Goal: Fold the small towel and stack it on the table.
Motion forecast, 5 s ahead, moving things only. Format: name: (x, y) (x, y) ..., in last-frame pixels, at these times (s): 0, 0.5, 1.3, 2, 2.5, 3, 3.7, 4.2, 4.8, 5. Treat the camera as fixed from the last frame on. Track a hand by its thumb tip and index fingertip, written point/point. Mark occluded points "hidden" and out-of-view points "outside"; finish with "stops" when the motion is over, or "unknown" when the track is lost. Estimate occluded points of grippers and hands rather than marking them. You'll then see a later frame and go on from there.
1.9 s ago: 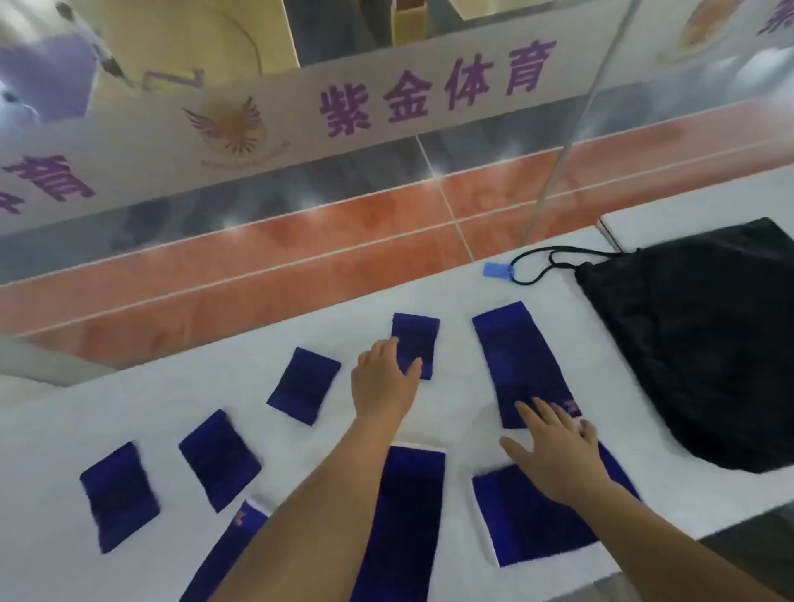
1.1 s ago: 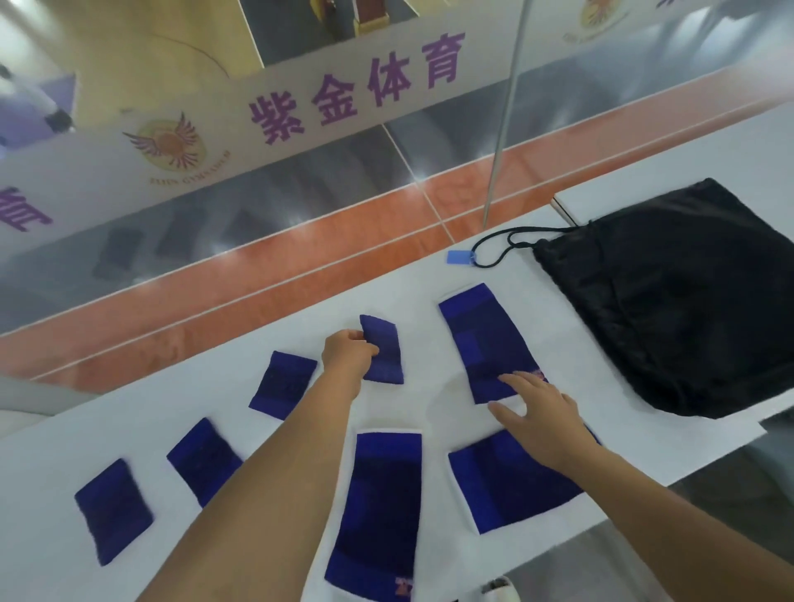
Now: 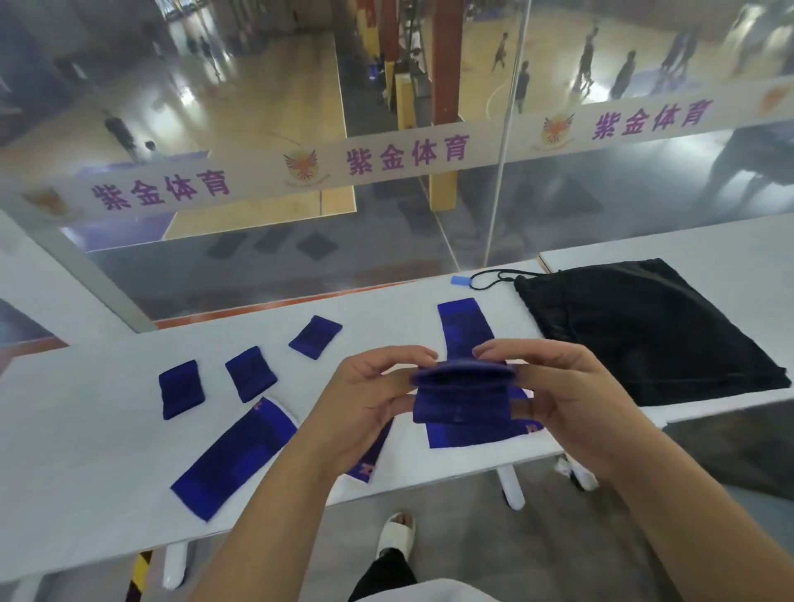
small dark blue towel: (463, 391) (447, 451) (279, 497) (84, 516) (95, 506) stops
small dark blue towel: (181, 389) (181, 389) (181, 389) (181, 389) (181, 389) (181, 389) (181, 389) (139, 377) (139, 403) (177, 418)
left hand: (418, 376)/(437, 366) (432, 436)/(430, 401) (269, 481)/(272, 465) (65, 539)/(84, 502) (84, 512)/(96, 479) (95, 509)/(112, 474) (174, 387)/(165, 374) (136, 375)/(143, 362) (120, 373)/(135, 354) (154, 420)/(176, 401)
right hand: (506, 374)/(480, 366) (466, 438)/(452, 407) (291, 478)/(285, 463) (98, 524)/(100, 504) (97, 530)/(110, 510) (91, 514)/(116, 493) (186, 499)/(223, 470) (176, 456)/(207, 426) (165, 387)/(144, 373) (201, 402)/(179, 386)

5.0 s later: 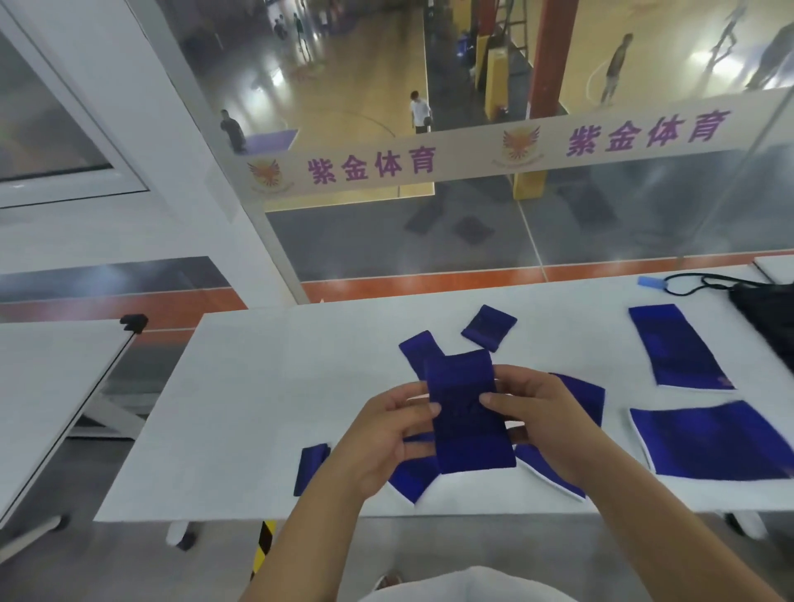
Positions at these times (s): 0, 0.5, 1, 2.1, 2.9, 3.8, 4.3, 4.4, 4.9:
small dark blue towel: (469, 411) (591, 436) (503, 486) (300, 497) (302, 464) stops
small dark blue towel: (419, 351) (419, 351) (419, 351) (419, 351) (419, 351) (419, 351) (419, 351) (419, 351) (437, 339)
left hand: (442, 408)/(450, 389) (493, 390)/(532, 391) (483, 488)/(468, 455) (288, 499)/(292, 473) (290, 456)/(286, 432) (319, 426)/(324, 405) (421, 360)/(412, 341) (421, 359)/(409, 337) (428, 338)/(424, 328)
right hand: (488, 396)/(466, 376) (653, 435)/(616, 414) (527, 480)/(510, 444) (309, 494)/(312, 480) (314, 458)/(324, 434) (333, 447)/(343, 415) (486, 427)/(499, 396) (498, 424)/(508, 394) (491, 369)/(495, 356)

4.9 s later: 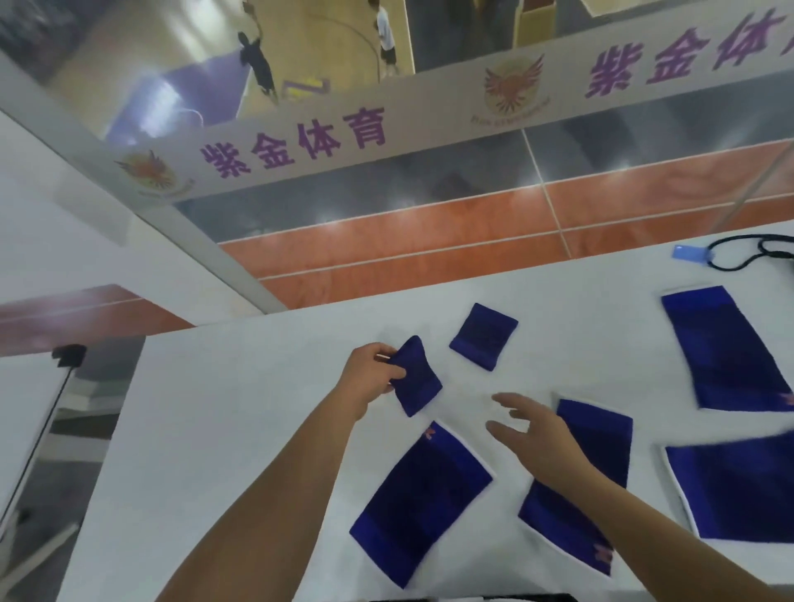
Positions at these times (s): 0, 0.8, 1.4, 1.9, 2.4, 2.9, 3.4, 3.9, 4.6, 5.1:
small dark blue towel: (416, 375) (321, 437) (228, 499) (180, 563) (226, 587) (260, 583) (273, 548) (279, 547) (268, 546) (268, 546)
left hand: (403, 377)/(398, 359) (294, 442)/(290, 423) (191, 531)/(191, 476) (158, 549)/(180, 521) (215, 578)/(221, 547) (242, 570)/(250, 556) (255, 537)/(260, 522) (274, 560)/(277, 511) (282, 502)/(279, 460) (454, 363)/(436, 341)
right hand: (485, 424)/(490, 397) (348, 437)/(336, 422) (246, 505)/(264, 473) (193, 549)/(190, 535) (229, 556)/(235, 544) (271, 565)/(284, 542) (287, 531)/(294, 512) (299, 571)/(294, 538) (362, 529)/(367, 475) (551, 471)/(561, 430)

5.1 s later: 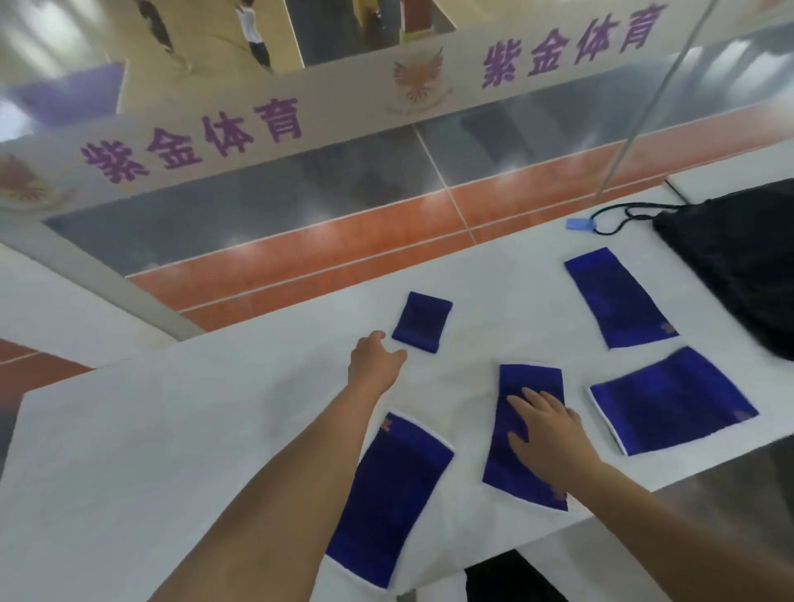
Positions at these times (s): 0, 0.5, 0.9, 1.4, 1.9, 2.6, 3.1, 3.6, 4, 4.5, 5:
small dark blue towel: (422, 321) (435, 328) (437, 334) (435, 397) (419, 482) outside outside (230, 597) outside (237, 596) (229, 594)
left hand: (404, 349)/(382, 332) (411, 326)/(413, 322) (422, 338)/(419, 317) (410, 410)/(414, 384) (386, 487)/(384, 466) outside/(262, 576) outside (209, 597)/(207, 569) outside/(183, 562) outside/(215, 552) (211, 582)/(197, 522)
right hand: (508, 430)/(510, 392) (520, 424)/(514, 394) (500, 372)/(497, 360) (463, 388)/(436, 370) (436, 474)/(429, 467) (289, 593)/(278, 593) outside (245, 584)/(247, 577) outside/(233, 560) outside/(244, 554) (275, 596)/(277, 531)

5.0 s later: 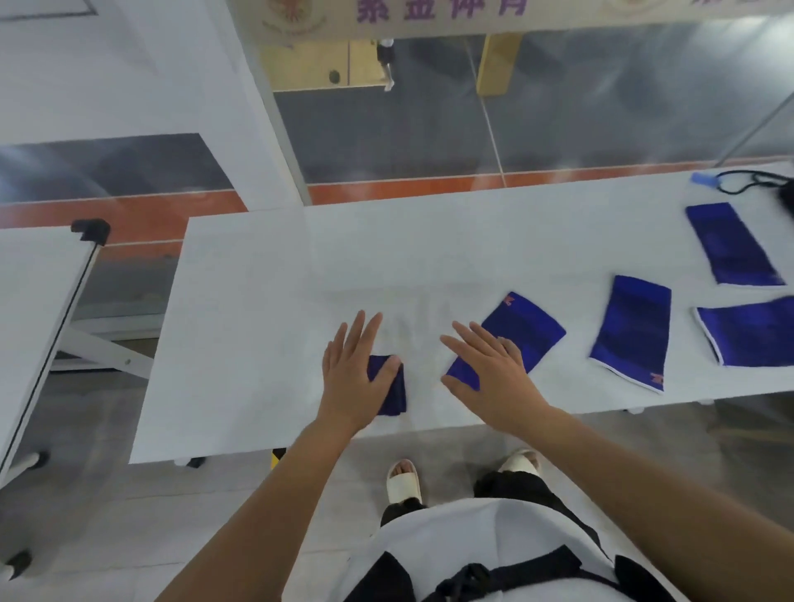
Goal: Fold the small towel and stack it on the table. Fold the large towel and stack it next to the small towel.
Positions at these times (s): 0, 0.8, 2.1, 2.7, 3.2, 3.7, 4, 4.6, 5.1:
large blue towel with white edge: (516, 336) (527, 340) (529, 308) (573, 313) (554, 318) (577, 308) (577, 305) (619, 275) (619, 275)
large blue towel with white edge: (633, 333) (633, 333) (633, 333) (633, 333) (633, 333) (633, 333) (633, 333) (634, 323) (600, 323)
left hand: (395, 351)/(377, 314) (554, 355)/(527, 333) (477, 303)/(467, 278) (530, 341)/(527, 322) (544, 367)/(537, 337) (538, 340)/(529, 314) (548, 347)/(525, 313) (546, 315)/(539, 292) (601, 314)/(608, 294)
right hand: (444, 373)/(443, 334) (648, 375)/(638, 347) (514, 358)/(510, 323) (562, 392)/(553, 350) (567, 392)/(558, 344) (574, 374)/(558, 345) (579, 392)/(559, 357) (613, 348)/(624, 322) (630, 364)/(614, 342)

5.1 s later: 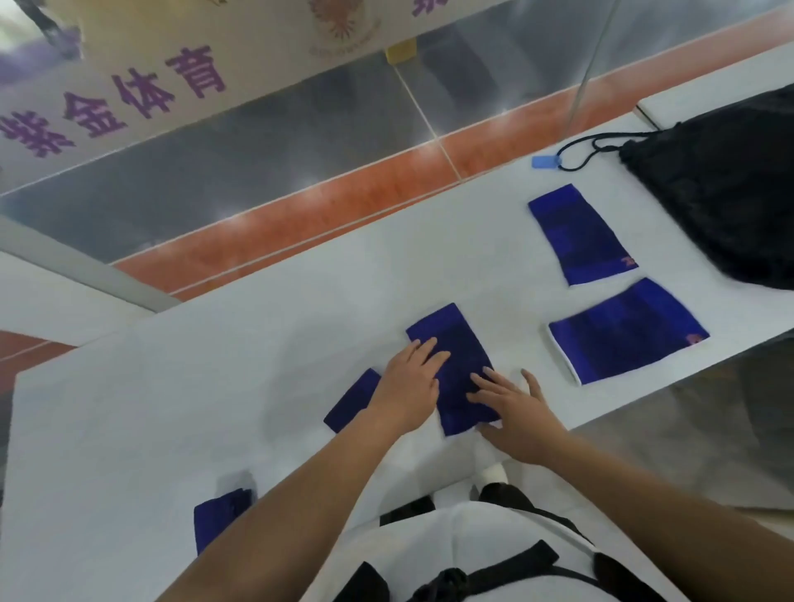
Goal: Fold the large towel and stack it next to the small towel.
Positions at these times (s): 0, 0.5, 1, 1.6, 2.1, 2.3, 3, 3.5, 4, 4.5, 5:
large blue towel with white edge: (455, 367) (463, 382) (456, 370) (461, 379) (474, 385) (472, 386) (466, 388) (469, 389) (474, 391) (471, 385) (468, 375)
left hand: (437, 374)/(445, 345) (453, 393)/(454, 353) (419, 336)/(400, 298) (452, 352)/(449, 342) (497, 412)/(490, 401) (496, 408)/(490, 382) (469, 366)/(472, 348) (470, 366)/(467, 336) (477, 372)/(463, 333) (467, 372)/(445, 334) (459, 360)/(453, 349)
right hand: (476, 422)/(463, 394) (497, 477)/(492, 429) (460, 425)/(457, 379) (460, 423)/(456, 374) (513, 459)/(508, 406) (522, 454)/(516, 408) (505, 383)/(502, 369) (502, 383)/(503, 364) (502, 433)/(496, 408) (502, 442)/(492, 402) (511, 393)/(512, 374)

